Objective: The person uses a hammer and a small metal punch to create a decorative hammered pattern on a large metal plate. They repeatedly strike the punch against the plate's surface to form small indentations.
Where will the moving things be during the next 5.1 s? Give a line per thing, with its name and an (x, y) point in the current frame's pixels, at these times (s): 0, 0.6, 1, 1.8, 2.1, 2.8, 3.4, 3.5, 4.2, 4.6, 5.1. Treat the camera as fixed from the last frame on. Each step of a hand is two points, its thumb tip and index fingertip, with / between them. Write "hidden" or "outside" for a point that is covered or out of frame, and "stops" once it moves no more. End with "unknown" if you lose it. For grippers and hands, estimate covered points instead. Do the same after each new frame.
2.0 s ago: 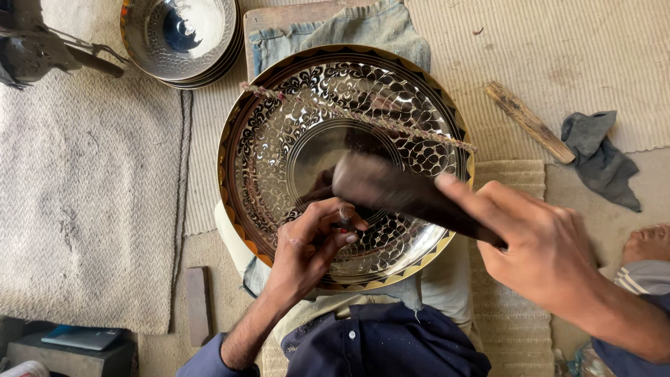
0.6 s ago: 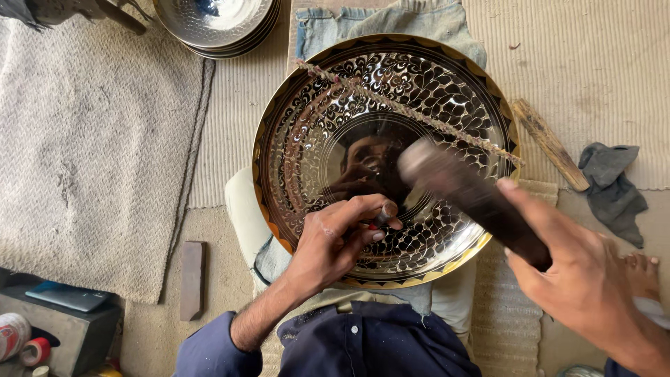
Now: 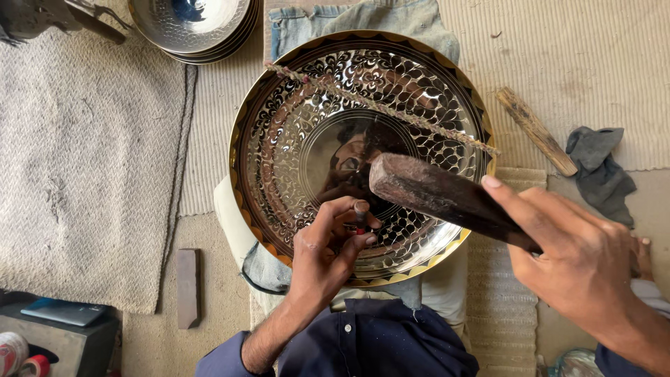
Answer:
dark wooden mallet stick: (461, 204) (461, 214) (492, 170) (456, 210) (445, 198) (473, 215) (559, 266) (536, 284) (555, 339) (505, 305) (459, 285)
small metal punch with red band: (359, 220) (362, 225) (358, 218) (359, 219) (360, 218) (357, 224) (355, 210) (376, 220) (395, 264) (394, 267) (395, 260)
left hand: (367, 235)/(360, 204) (368, 237)/(365, 206) (370, 234)/(358, 204) (365, 230)/(360, 206) (363, 231)/(363, 204) (363, 234)/(367, 208) (357, 231)/(361, 193) (376, 241)/(391, 202) (375, 275)/(419, 269) (372, 275)/(416, 266) (379, 273)/(422, 258)
right hand: (515, 229)/(498, 177) (526, 231)/(462, 193) (517, 225)/(538, 151) (501, 233)/(468, 173) (501, 227)/(466, 179) (499, 230)/(468, 172) (481, 270)/(514, 249) (470, 279)/(521, 249) (476, 320)/(498, 317) (471, 313)/(506, 296) (473, 316)/(495, 302)

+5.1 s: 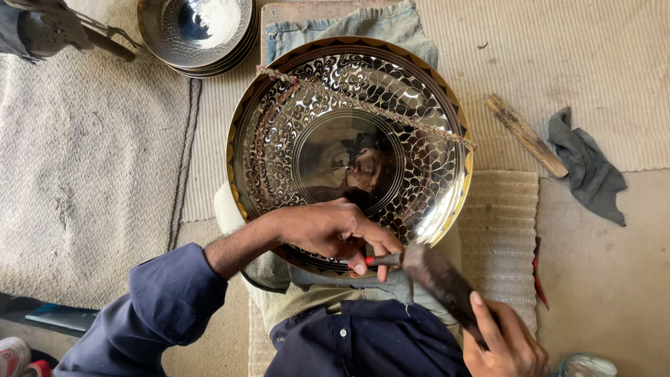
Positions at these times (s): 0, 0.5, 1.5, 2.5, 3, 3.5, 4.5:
dark wooden mallet stick: (452, 293) (509, 288) (507, 285) (514, 277) (501, 259) (457, 266) (460, 263)
small metal punch with red band: (380, 261) (383, 261) (385, 262) (386, 243) stops
left hand: (365, 274)/(406, 259) (368, 274)/(407, 258) (365, 270)/(408, 259) (376, 261)/(404, 235) (376, 263)/(402, 236) (377, 264)/(391, 244) (376, 262)/(396, 243)
right hand: (468, 326)/(489, 310) (478, 319)/(507, 282) (477, 317)/(506, 280) (474, 301)/(521, 271) (467, 293)/(493, 250) (475, 286)/(498, 242) (478, 286)/(500, 241)

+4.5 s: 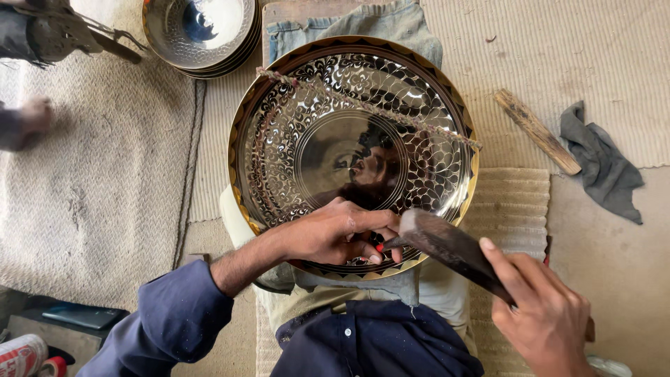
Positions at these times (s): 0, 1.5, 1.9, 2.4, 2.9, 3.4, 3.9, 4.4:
dark wooden mallet stick: (471, 262) (593, 303) (551, 224) (451, 225) (465, 221) (464, 217) (454, 225) (514, 206)
small metal punch with red band: (388, 245) (383, 236) (382, 228) (381, 231) (380, 232) (382, 230) (375, 226) (379, 224)
left hand: (382, 262)/(402, 243) (375, 255)/(397, 223) (376, 249)/(392, 216) (376, 246)/(390, 215) (374, 247)/(389, 216) (376, 246)/(393, 215) (374, 233)/(393, 215) (371, 238)/(387, 217)
right hand: (491, 285)/(513, 239) (490, 273)/(531, 259) (481, 268)/(533, 225) (481, 253)/(504, 202) (478, 258)/(489, 200) (483, 260)/(501, 197) (476, 258)/(482, 211) (491, 250)/(502, 225)

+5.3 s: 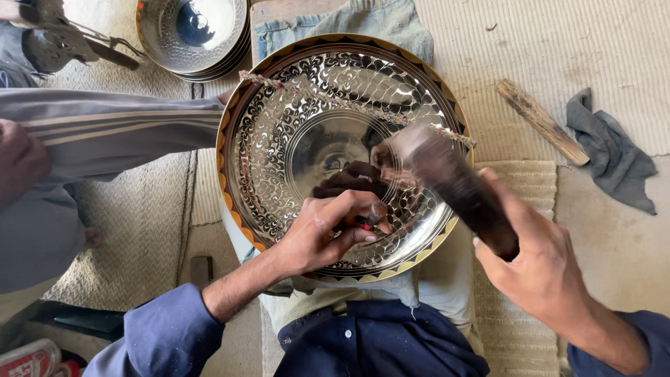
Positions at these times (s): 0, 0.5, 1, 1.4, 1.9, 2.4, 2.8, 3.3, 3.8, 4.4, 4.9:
dark wooden mallet stick: (466, 197) (458, 219) (472, 194) (463, 208) (535, 198) (502, 178) (454, 200) (451, 199) (449, 207) (448, 212) (513, 223)
small metal punch with red band: (371, 220) (368, 226) (374, 224) (374, 227) (365, 218) (362, 213) (367, 216) (365, 214) (367, 217) (366, 215) (353, 206)
left hand: (376, 236)/(379, 208) (376, 239)/(385, 216) (374, 238)/(379, 218) (370, 239)/(380, 213) (363, 231)/(370, 207) (365, 228)/(363, 201) (368, 228)/(374, 202) (359, 228)/(370, 202) (369, 231)/(376, 204) (364, 227)/(376, 204) (362, 220)/(353, 194)
right hand: (484, 236)/(476, 178) (485, 236)/(472, 177) (486, 238)/(473, 182) (491, 244)/(482, 184) (522, 216)/(566, 178) (478, 229)/(504, 168) (489, 237)/(474, 175) (482, 236)/(484, 172) (488, 234)/(466, 175) (488, 243)/(472, 187) (458, 253)/(475, 244)

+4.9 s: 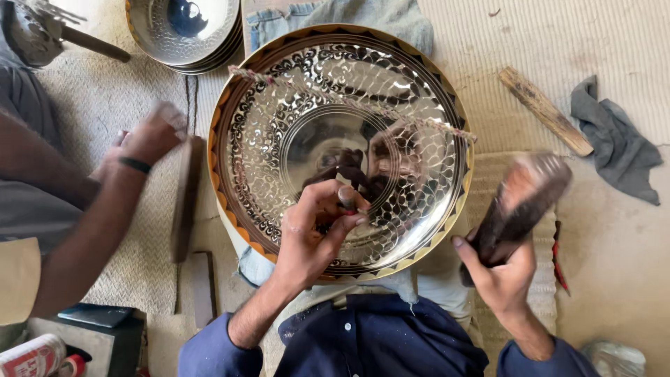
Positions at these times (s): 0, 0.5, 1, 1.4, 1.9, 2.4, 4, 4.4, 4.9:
dark wooden mallet stick: (513, 215) (458, 177) (442, 174) (451, 191) (430, 175) (445, 187) (545, 243) (555, 247) (536, 244)
small metal punch with red band: (347, 202) (348, 208) (348, 204) (345, 206) (346, 203) (348, 206) hidden hidden (376, 225)
left hand: (357, 215)/(346, 190) (357, 220)/(349, 195) (358, 217)/(344, 193) (358, 215)/(346, 192) (356, 213)/(347, 187) (355, 215)/(352, 189) outside outside (378, 254)/(393, 202)
right hand: (457, 245)/(474, 236) (491, 223)/(490, 169) (515, 201)/(477, 148) (496, 202)/(448, 158) (497, 195)/(437, 159) (492, 202)/(451, 149) (473, 249)/(519, 221) (482, 247)/(558, 219) (472, 279)/(505, 250)

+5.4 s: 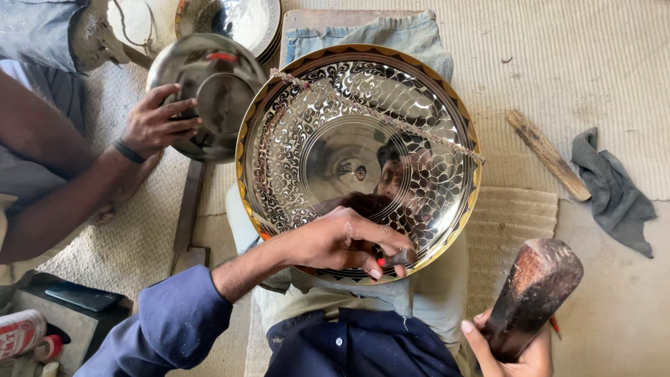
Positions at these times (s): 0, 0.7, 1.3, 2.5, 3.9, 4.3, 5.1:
dark wooden mallet stick: (527, 302) (516, 280) (516, 271) (502, 273) (499, 248) (502, 242) (498, 250)
left hand: (381, 274)/(417, 244) (385, 277)/(421, 245) (378, 269)/(420, 245) (376, 267)/(417, 245) (382, 270)/(406, 233) stops
right hand: (469, 325)/(500, 314) (492, 320)/(513, 282) (499, 315)/(510, 266) (512, 307)/(521, 255) (495, 292)/(501, 242) (498, 289)/(496, 237) (513, 291)/(500, 234)

